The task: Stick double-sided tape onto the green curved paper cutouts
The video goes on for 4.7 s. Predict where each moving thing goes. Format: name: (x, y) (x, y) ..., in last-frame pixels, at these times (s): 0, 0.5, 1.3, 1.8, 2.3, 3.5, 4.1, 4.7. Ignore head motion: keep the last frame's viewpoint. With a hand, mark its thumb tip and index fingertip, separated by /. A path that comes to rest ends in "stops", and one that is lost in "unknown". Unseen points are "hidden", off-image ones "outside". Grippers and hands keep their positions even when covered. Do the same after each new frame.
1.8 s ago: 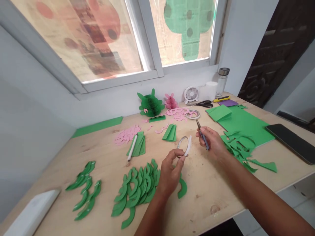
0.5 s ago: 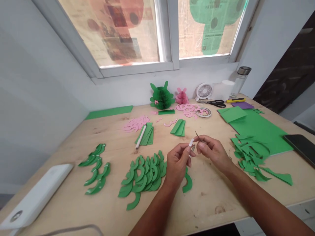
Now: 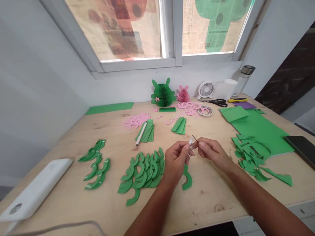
thin roll of double-sided tape: (190, 145) (191, 145) (191, 146) (190, 145) (186, 143) (197, 135) (195, 139) (195, 139)
small blue-handled scissors: (198, 142) (197, 144) (196, 145) (196, 144) (209, 133) (215, 129) (198, 144) (194, 152)
small white piece of tape: hidden hidden hidden hidden (206, 125) (213, 122) (190, 139) (186, 146)
left hand: (191, 145)/(193, 147) (191, 145)/(192, 150) (191, 145)/(192, 151) (191, 146)/(192, 150) (192, 149)/(193, 144) (204, 141)/(206, 135) (186, 139)/(186, 139) (184, 145)/(184, 148)
right hand: (199, 142)/(195, 151) (197, 145)/(195, 153) (196, 145)/(193, 155) (196, 146)/(195, 155) (206, 133)/(204, 140) (213, 130)/(209, 136) (194, 147)/(194, 144) (190, 155)/(194, 153)

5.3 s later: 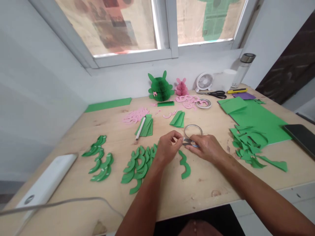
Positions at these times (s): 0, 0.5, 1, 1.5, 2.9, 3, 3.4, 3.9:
small blue-handled scissors: (191, 144) (192, 138) (192, 137) stops
small white piece of tape: (184, 139) (179, 133) (183, 132) (184, 132) stops
left hand: (182, 139)/(183, 141) (178, 132)/(178, 133) (183, 134)/(182, 135) (184, 135)/(182, 134) stops
right hand: (187, 146)/(191, 145) (188, 143)/(191, 144) (187, 139)/(189, 145) (187, 140)/(187, 145) (188, 137)/(188, 146) stops

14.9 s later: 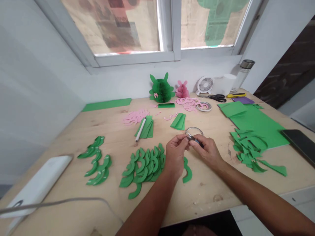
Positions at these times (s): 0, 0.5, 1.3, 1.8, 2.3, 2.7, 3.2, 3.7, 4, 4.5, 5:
small blue-handled scissors: (195, 140) (195, 141) (201, 135) (198, 140) (199, 142) (196, 138) stops
small white piece of tape: (188, 136) (189, 137) (181, 136) (179, 138) (181, 138) (188, 140) (193, 141) (193, 141) (194, 142) (192, 143) (187, 151)
left hand: (190, 138)/(189, 138) (189, 139)/(188, 139) (182, 135)/(180, 137) (179, 135)/(178, 137) (181, 137)/(179, 138) (189, 140)/(187, 140) (192, 142)/(190, 142) (192, 142)/(192, 144) (191, 143)/(192, 144) (184, 146)/(187, 149) (186, 167)/(185, 165)
right hand: (190, 143)/(190, 147) (190, 143)/(190, 148) (195, 136)/(196, 136) (194, 142)/(198, 141) (197, 144)/(201, 141) (199, 144)/(196, 143) (193, 143)/(194, 144) (194, 144)/(196, 146) (195, 144)/(196, 146) (194, 146)/(195, 148) (187, 153)/(190, 155)

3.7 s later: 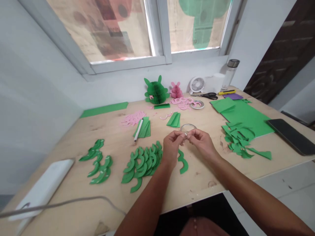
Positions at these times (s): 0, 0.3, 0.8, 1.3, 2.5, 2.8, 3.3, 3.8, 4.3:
small white piece of tape: (186, 134) (186, 135) (186, 136) (182, 144) (184, 140) stops
green curved paper cutout: (183, 162) (183, 162) (183, 162) (184, 159) (181, 151) (182, 147) stops
left hand: (185, 135)/(185, 137) (184, 136)/(185, 137) (179, 140)/(181, 142) (182, 159)/(181, 158) (183, 149)/(183, 148) (184, 147)/(188, 144) (183, 145)/(185, 143) (184, 146)/(184, 146) (184, 143)/(185, 143)
right hand: (186, 136)/(189, 138) (187, 137)/(189, 138) (187, 139)/(188, 141) (182, 146)/(185, 148) (185, 141)/(187, 143) stops

